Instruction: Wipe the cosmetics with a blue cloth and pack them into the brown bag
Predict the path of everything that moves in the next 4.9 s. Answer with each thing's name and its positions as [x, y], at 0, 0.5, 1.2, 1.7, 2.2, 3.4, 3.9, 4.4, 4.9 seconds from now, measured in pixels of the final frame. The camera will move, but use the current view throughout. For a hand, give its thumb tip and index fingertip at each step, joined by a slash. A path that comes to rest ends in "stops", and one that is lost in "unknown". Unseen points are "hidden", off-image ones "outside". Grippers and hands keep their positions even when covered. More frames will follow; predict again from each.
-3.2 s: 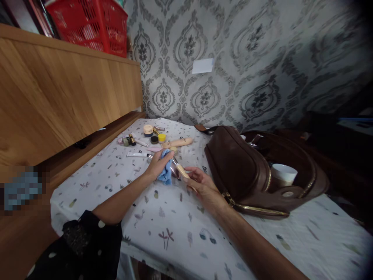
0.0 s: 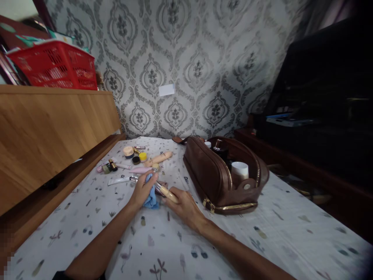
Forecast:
blue cloth: [152, 196] [152, 197] [151, 196] [152, 196] [153, 195] [201, 144] [235, 150] [216, 165] [215, 165]
beige tube with silver cap: [166, 192] [166, 193] [164, 192] [169, 195] [169, 181] [223, 147] hidden hidden hidden
left hand: [158, 173]/[156, 179] [158, 174]/[155, 181] [156, 171]/[154, 181] [160, 176]/[160, 177] [161, 174]/[158, 173] [215, 137]/[213, 137] [237, 154]/[232, 156] [233, 161]/[233, 164] [237, 163]/[236, 163]
right hand: [164, 198]/[168, 202] [161, 196]/[171, 204] [164, 190]/[164, 202] [167, 184]/[163, 197] [178, 183]/[176, 178] unknown

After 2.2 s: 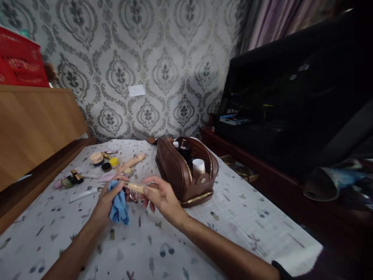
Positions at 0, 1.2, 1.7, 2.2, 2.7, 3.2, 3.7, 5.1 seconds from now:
blue cloth: [119, 205] [163, 147] [193, 149] [181, 163] [180, 163] [177, 161] [182, 159] [136, 202]
beige tube with silver cap: [135, 187] [182, 149] hidden hidden hidden hidden hidden hidden
left hand: [127, 181]/[126, 180] [175, 140]/[173, 140] [195, 153]/[191, 155] [193, 158]/[194, 161] [196, 160]/[196, 160] [194, 150]/[199, 150] [183, 158]/[191, 161] [142, 182]/[143, 185]

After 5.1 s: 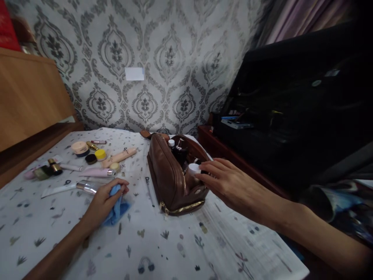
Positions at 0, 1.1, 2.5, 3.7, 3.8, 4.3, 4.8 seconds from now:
blue cloth: [117, 207] [89, 193] [72, 197] [69, 196] [69, 195] [71, 195] [72, 197]
left hand: [126, 185]/[128, 186] [84, 195]/[94, 183] [65, 190]/[69, 187] [69, 184]/[69, 186] [69, 184]/[69, 186] [68, 187]/[70, 186] [65, 183]/[72, 178]
right hand: [210, 178]/[194, 179] [115, 207]/[106, 196] [121, 201]/[111, 197] [136, 186]/[137, 184] [133, 190]/[133, 187] [113, 213]/[111, 204] [115, 219]/[111, 212]

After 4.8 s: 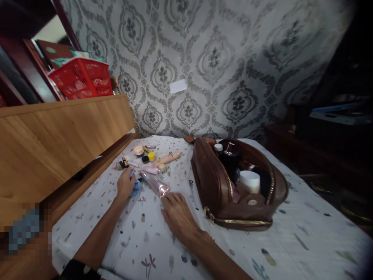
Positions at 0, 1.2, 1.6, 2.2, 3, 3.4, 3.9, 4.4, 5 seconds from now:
blue cloth: [135, 185] [148, 162] [144, 169] [152, 210] [167, 207] [162, 199] [170, 202] [168, 208] [163, 208]
small jar with yellow lid: [152, 156] [151, 156] [149, 155] [164, 199] [172, 201] [170, 198] [177, 187] [173, 190] [171, 191]
left hand: [132, 174]/[135, 171] [154, 156]/[149, 155] [153, 157]/[147, 157] [163, 192]/[162, 194] [172, 188]/[174, 190] [162, 173]/[169, 182] [180, 191]/[177, 178] [178, 192]/[175, 183] [165, 178]/[170, 186]
right hand: [163, 209]/[160, 203] [163, 212]/[163, 202] [165, 213]/[164, 204] [163, 207]/[163, 193] [170, 206]/[167, 193] [166, 208]/[165, 189] [173, 188]/[174, 184] [176, 182]/[173, 190] [169, 189]/[168, 187]

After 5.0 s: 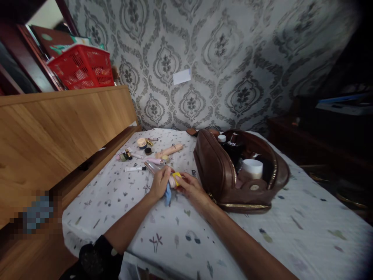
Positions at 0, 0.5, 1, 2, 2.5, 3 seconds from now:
blue cloth: [168, 194] [169, 194] [168, 194] [166, 193] [165, 190] [187, 190]
small jar with yellow lid: [175, 179] [178, 176] [177, 178] [178, 179] [181, 175] [208, 158]
left hand: [170, 167]/[175, 175] [174, 169]/[175, 177] [172, 167]/[171, 173] [171, 166]/[168, 170] [170, 162]/[168, 163] [190, 166]/[189, 164]
right hand: [175, 176]/[173, 176] [173, 180]/[175, 169] [169, 183]/[172, 169] [169, 185]/[171, 168] [171, 181]/[172, 163] [194, 163]/[197, 149]

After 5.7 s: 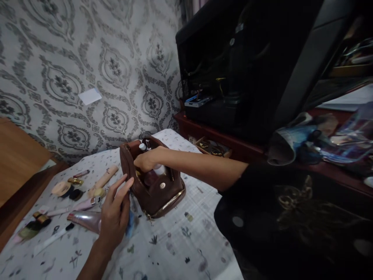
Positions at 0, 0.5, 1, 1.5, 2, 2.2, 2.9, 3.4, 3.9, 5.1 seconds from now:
blue cloth: [130, 223] [129, 225] [129, 222] [131, 216] [108, 239] [97, 236] [72, 237] [64, 235] [51, 232] [44, 238]
left hand: [127, 195]/[133, 180] [126, 195]/[133, 180] [125, 196]/[134, 179] [125, 196]/[132, 179] [106, 205]/[113, 192] [92, 207]/[100, 200] [56, 220]/[65, 210] [52, 218]/[57, 211] [46, 216]/[50, 213] [50, 219]/[39, 214]

